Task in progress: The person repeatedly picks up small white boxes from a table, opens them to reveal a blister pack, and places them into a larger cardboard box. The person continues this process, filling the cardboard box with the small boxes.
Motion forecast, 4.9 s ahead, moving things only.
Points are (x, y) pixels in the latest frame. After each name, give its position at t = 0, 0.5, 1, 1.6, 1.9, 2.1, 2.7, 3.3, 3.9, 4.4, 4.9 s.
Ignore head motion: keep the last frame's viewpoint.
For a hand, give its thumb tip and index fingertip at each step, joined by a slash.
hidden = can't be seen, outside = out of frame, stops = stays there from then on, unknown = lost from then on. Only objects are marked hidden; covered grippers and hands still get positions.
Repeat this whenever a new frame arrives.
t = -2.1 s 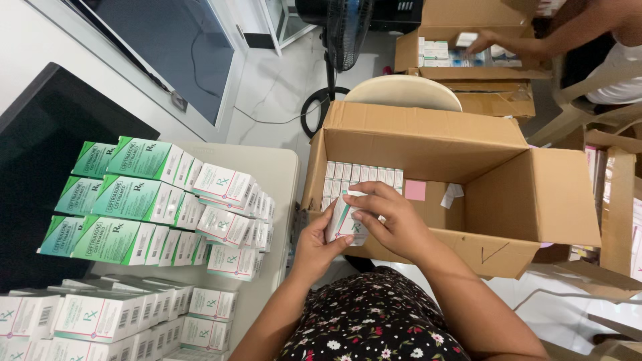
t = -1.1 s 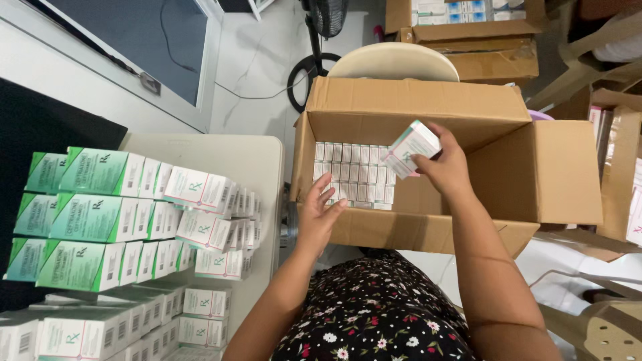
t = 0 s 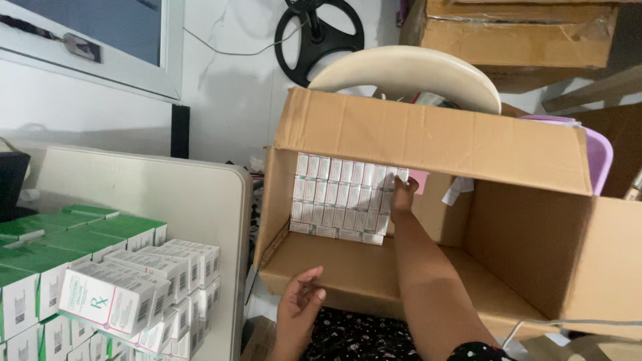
small white Rx box: (402, 176) (416, 190) stops
left hand: (321, 291)/(316, 271) (315, 298)/(308, 276) (284, 334)/(274, 310) outside outside outside outside outside outside outside outside
right hand: (398, 169)/(410, 170) (402, 172)/(437, 163) (409, 218)/(454, 208) outside outside outside outside outside outside outside outside

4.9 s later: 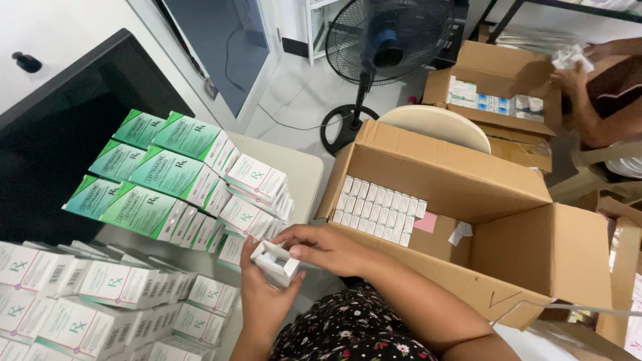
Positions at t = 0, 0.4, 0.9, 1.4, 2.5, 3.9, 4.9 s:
small white Rx box: (274, 264) (279, 247) (280, 244) (282, 247) (298, 245) (315, 242) (366, 198)
left hand: (305, 273)/(251, 240) (301, 254)/(260, 225) (290, 257)/(266, 222) (290, 261)/(262, 225) (314, 261)/(294, 239) (332, 258)/(310, 229) (344, 253)/(319, 218)
right hand: (292, 252)/(278, 242) (296, 258)/(286, 242) (290, 249)/(299, 247) (309, 227)/(312, 230) (317, 219)/(313, 239) (325, 232)/(316, 216) (372, 201)/(377, 176)

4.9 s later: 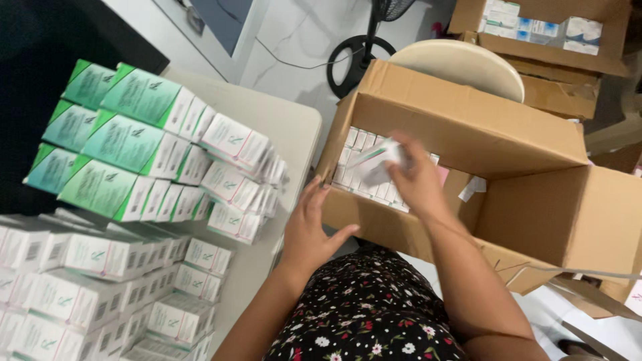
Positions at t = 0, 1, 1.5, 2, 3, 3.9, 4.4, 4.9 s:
small white Rx box: (379, 162) (428, 189) (422, 184) hidden hidden hidden hidden hidden
small white Rx box: (235, 141) (235, 141) (235, 141) (235, 141) (232, 216) (216, 288) (210, 310) (190, 318)
left hand: (351, 225)/(325, 189) (372, 208)/(365, 195) (366, 210)/(359, 200) (325, 230)/(314, 219) (232, 267)/(202, 232) (224, 309)/(180, 291) (227, 325)/(168, 320) (187, 347)/(170, 343)
right hand: (386, 166)/(393, 137) (424, 189)/(439, 185) (416, 180)/(425, 180) (446, 155)/(466, 150) (244, 258)/(236, 221) (225, 291)/(208, 275) (228, 287)/(199, 302) (213, 314)/(199, 308)

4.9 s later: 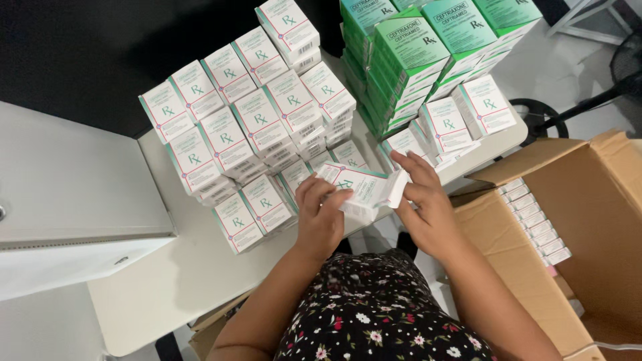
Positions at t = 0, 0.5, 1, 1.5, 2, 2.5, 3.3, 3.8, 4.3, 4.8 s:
small white Rx box: (357, 191) (354, 187) (355, 196) (350, 194) (360, 201) (357, 203) (367, 225) (368, 222) (384, 208) (412, 207)
left hand: (335, 208)/(348, 192) (350, 204)/(357, 192) (357, 209)/(354, 170) (356, 207)/(346, 168) (366, 214)/(356, 172) (371, 219)/(358, 175) (358, 216)/(381, 206) (361, 224)/(379, 202) (383, 225)/(372, 184) (413, 218)/(412, 185)
right hand: (396, 202)/(386, 188) (387, 197)/(371, 190) (402, 191)/(395, 199) (419, 188)/(408, 196) (401, 190)/(390, 202) (386, 199)/(381, 206) (393, 199)/(384, 183) (378, 216)/(381, 185) (390, 216)/(403, 189) (428, 222)/(440, 200)

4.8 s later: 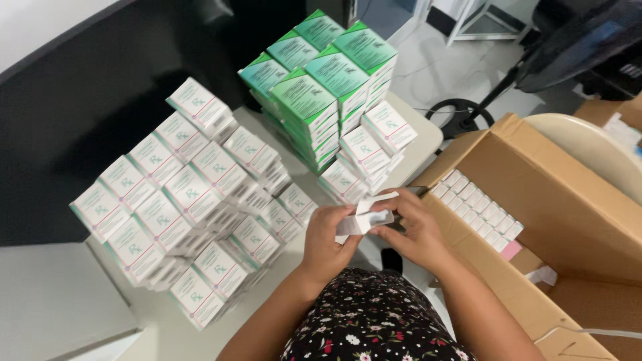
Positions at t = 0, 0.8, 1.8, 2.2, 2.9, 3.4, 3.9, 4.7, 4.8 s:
small white Rx box: (361, 221) (422, 184) (427, 178) (428, 175) (466, 178) (467, 183) (472, 181) (467, 183) (465, 183)
left hand: (363, 232)/(348, 204) (402, 171)/(384, 149) (397, 157)/(416, 157) (398, 150)/(420, 157) (430, 146)/(463, 160) (428, 153)/(464, 169) (432, 150)/(473, 163) (424, 159)/(465, 171) (422, 161)/(462, 173)
right hand: (373, 233)/(376, 210) (440, 219)/(448, 199) (441, 214)/(451, 177) (447, 219)/(452, 204) (480, 216)/(483, 197) (490, 216)/(490, 195) (484, 216)/(491, 196) (484, 198)/(489, 186) (485, 201)/(484, 186)

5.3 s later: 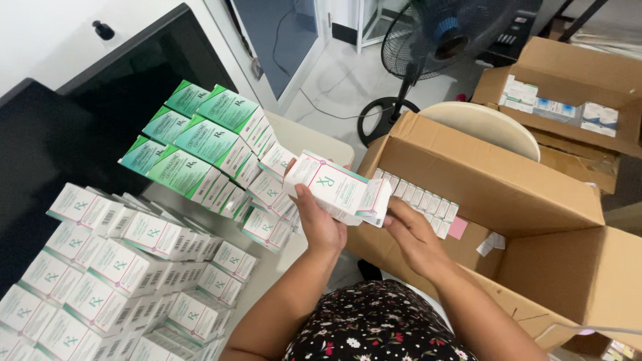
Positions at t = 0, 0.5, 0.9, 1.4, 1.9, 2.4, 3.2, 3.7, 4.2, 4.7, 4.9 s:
small white Rx box: (333, 189) (337, 194) (324, 184) (309, 184) (221, 235) (123, 351) (165, 302) (178, 312) (174, 310) (144, 323) (150, 321)
white blister tray with vials: hidden hidden (378, 206) (381, 223) (316, 231) (239, 249) (182, 282) stops
left hand: (297, 189)/(298, 161) (314, 216)/(292, 176) (278, 179)/(306, 159) (271, 174)/(312, 168) (178, 233)/(212, 208) outside/(114, 327) (129, 320)/(157, 290) (154, 320)/(148, 306) (144, 323)/(152, 300) (94, 352)/(123, 308) (102, 347)/(134, 305)
right hand: (384, 218)/(371, 202) (372, 201)/(386, 187) (378, 205)/(378, 184) (385, 223)/(381, 198) (320, 230)/(319, 213) (243, 246)/(249, 237) (192, 340)/(183, 316) (198, 350)/(175, 329) (187, 336)/(165, 327) (202, 335)/(193, 326) (197, 342)/(194, 324)

